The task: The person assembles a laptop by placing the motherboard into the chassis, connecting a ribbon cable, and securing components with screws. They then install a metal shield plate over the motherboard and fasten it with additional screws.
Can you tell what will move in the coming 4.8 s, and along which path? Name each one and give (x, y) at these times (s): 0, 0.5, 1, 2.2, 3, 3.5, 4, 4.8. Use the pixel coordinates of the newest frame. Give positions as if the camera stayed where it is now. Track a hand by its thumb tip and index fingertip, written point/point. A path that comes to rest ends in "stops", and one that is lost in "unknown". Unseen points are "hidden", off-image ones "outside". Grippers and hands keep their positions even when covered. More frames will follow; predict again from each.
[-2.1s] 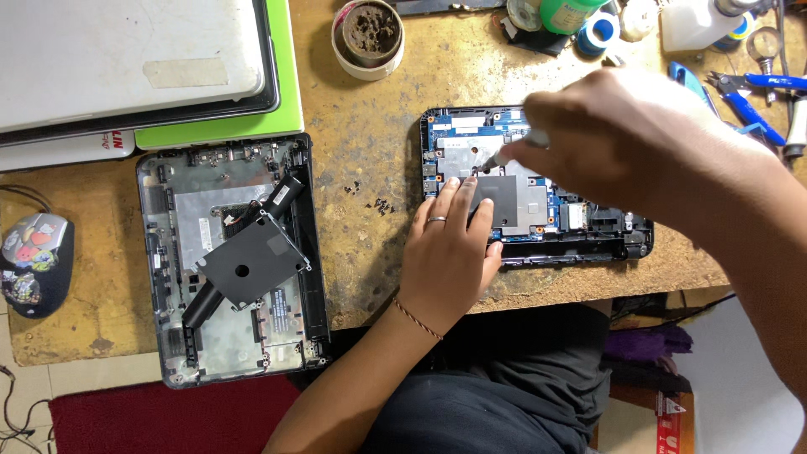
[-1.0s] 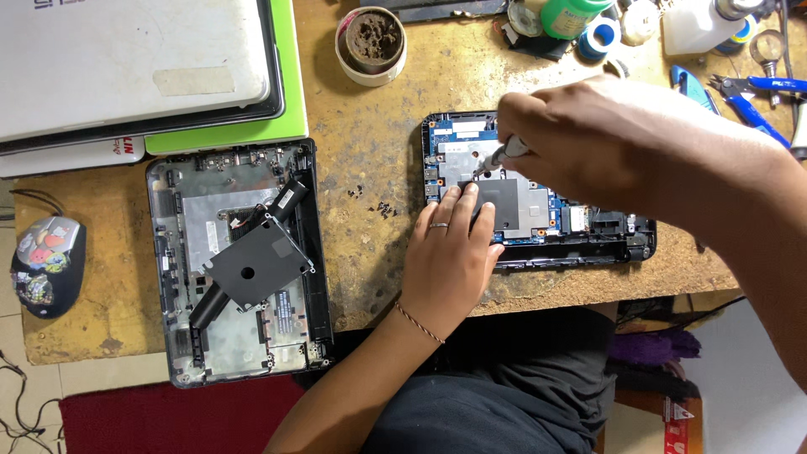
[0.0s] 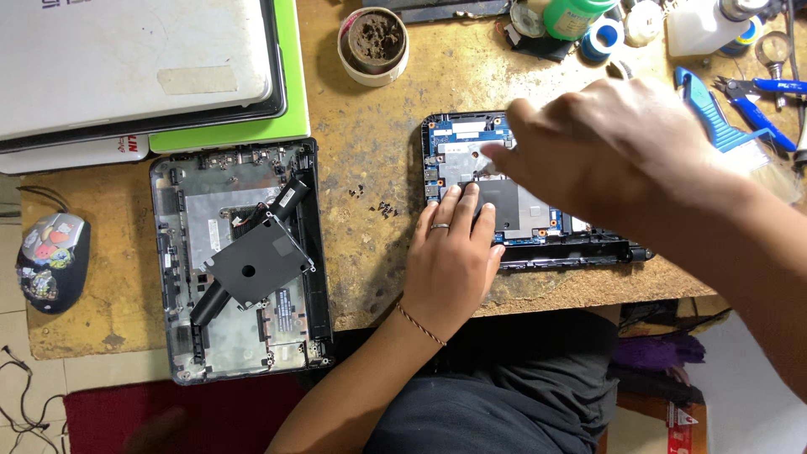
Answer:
silver and black precision screwdriver: (502, 154) (496, 159) (494, 160) (507, 153) (567, 157) (569, 247) (542, 293) (547, 293)
left hand: (497, 248)/(489, 206) (497, 246)/(490, 206) (499, 247)/(490, 206) (489, 233)/(485, 202) (434, 242)/(430, 210) (399, 256)/(400, 238) (448, 277)/(447, 269) (456, 286)/(452, 278)
right hand: (502, 151)/(542, 134) (505, 148)/(556, 136) (499, 152)/(550, 128) (502, 148)/(554, 126) (551, 187)/(589, 166) (587, 259)/(604, 254) (557, 299)/(583, 295) (560, 299)/(586, 295)

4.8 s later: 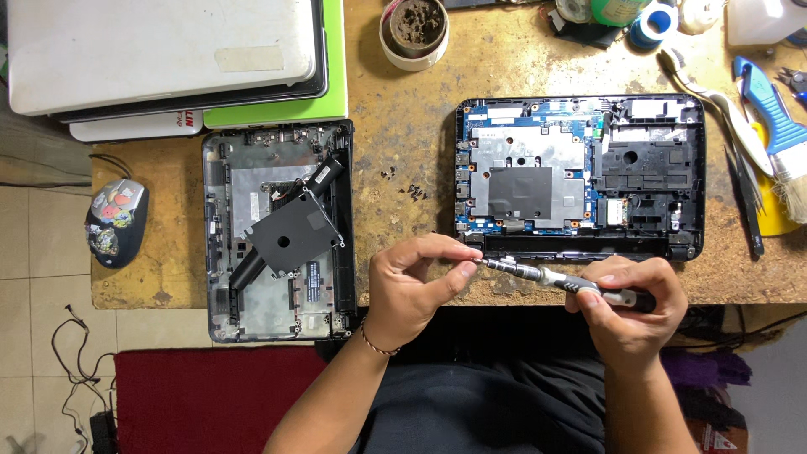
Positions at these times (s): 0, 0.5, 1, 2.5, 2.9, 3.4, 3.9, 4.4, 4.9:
silver and black precision screwdriver: (567, 282) (597, 267) (698, 122) (664, 112) (689, 200) (632, 252) (676, 241) (587, 214) (575, 211)
tiny black screw: (480, 261) (499, 244) (608, 128) (588, 134) (552, 190) (514, 247) hidden hidden hidden
left hand: (473, 266)/(470, 257) (491, 254)/(491, 235) (577, 217)/(577, 171) (570, 216)/(570, 170) (526, 217)/(531, 188) (496, 251)/(507, 244) (498, 240)/(506, 218) stops
right hand: (580, 289)/(608, 287) (623, 280)/(653, 274) (692, 127)/(729, 111) (656, 132)/(681, 102) (680, 199)/(734, 198) (645, 254)/(692, 246) (678, 247)/(734, 229) (580, 224)/(619, 207) (570, 221)/(604, 204)

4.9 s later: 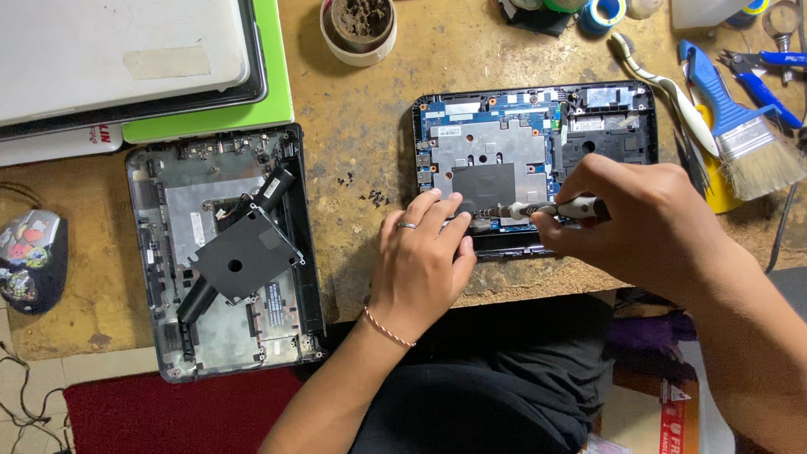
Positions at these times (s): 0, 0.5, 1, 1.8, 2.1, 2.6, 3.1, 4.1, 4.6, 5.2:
silver and black precision screwdriver: (542, 211) (503, 229) (518, 203) (511, 222) (511, 220) (507, 221) stops
left hand: (466, 238)/(469, 218) (472, 239)/(469, 218) (475, 227)/(479, 210) (464, 228)/(480, 216) (460, 226)/(481, 218) (461, 233)/(480, 217) (463, 225)/(471, 205) (455, 252)/(467, 217) (458, 256)/(467, 215) (466, 255)/(466, 213)
right hand: (538, 221)/(570, 202) (505, 223)/(525, 220) (501, 219)/(525, 198) (517, 242)/(521, 213) (508, 237)/(531, 199) (493, 232)/(545, 195) (506, 222)/(542, 213) (491, 232)/(533, 205) (506, 242)/(542, 203) (493, 222)/(540, 199)

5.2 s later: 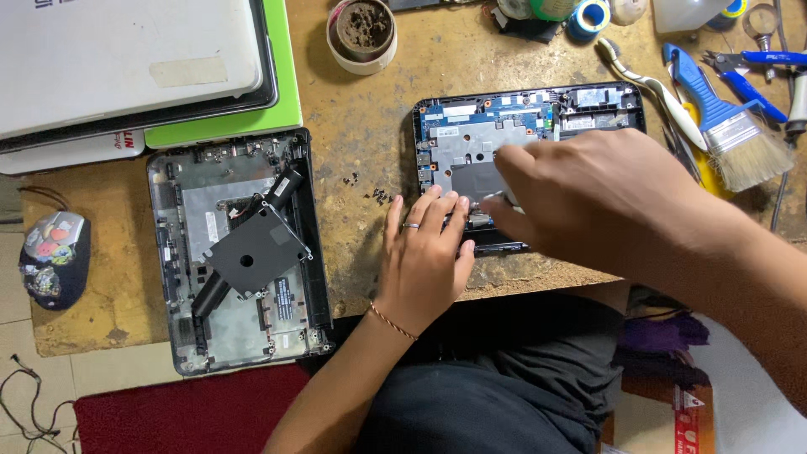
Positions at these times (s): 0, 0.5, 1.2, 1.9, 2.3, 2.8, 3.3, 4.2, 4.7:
silver and black precision screwdriver: (499, 198) (503, 196) (499, 202) (498, 206) (570, 200) (548, 226) (519, 252) (536, 257) (545, 253)
tiny black screw: hidden hidden hidden hidden hidden hidden (438, 236) (460, 248) (466, 244)
left hand: (466, 243)/(465, 202) (475, 246)/(465, 201) (476, 248)/(466, 202) (480, 247)/(467, 200) (391, 235)/(392, 218) (400, 245)/(404, 237) (436, 245)/(437, 243) (460, 254)/(454, 245) (456, 249)/(457, 230)
right hand: (489, 203)/(531, 179) (485, 204)/(539, 185) (493, 212)/(537, 192) (499, 219)/(534, 216) (552, 225)/(571, 206) (558, 240)/(571, 233) (529, 260)/(547, 253) (551, 262)/(565, 255) (567, 261)/(580, 252)

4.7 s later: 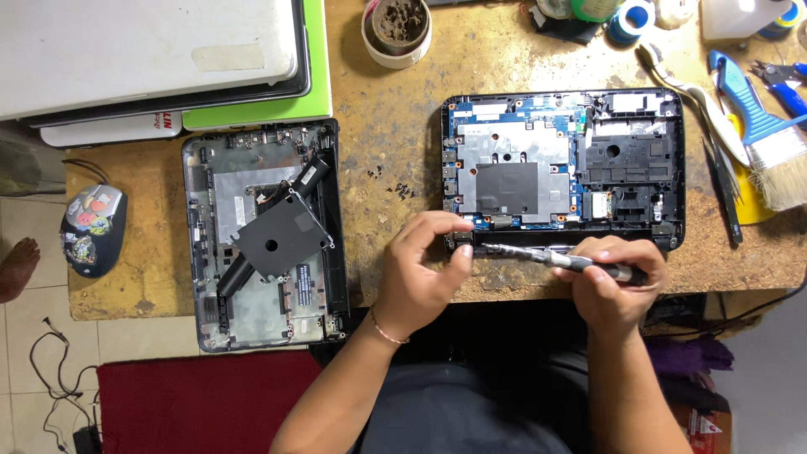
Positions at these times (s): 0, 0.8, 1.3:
silver and black precision screwdriver: (562, 260) (500, 112) (496, 113)
tiny black screw: (483, 245) (448, 132) (445, 136)
left hand: (471, 249)/(474, 230) (509, 219)/(506, 183) (503, 217)/(494, 197)
right hand: (585, 270)/(599, 262) (498, 120)/(516, 103) (495, 118)/(515, 104)

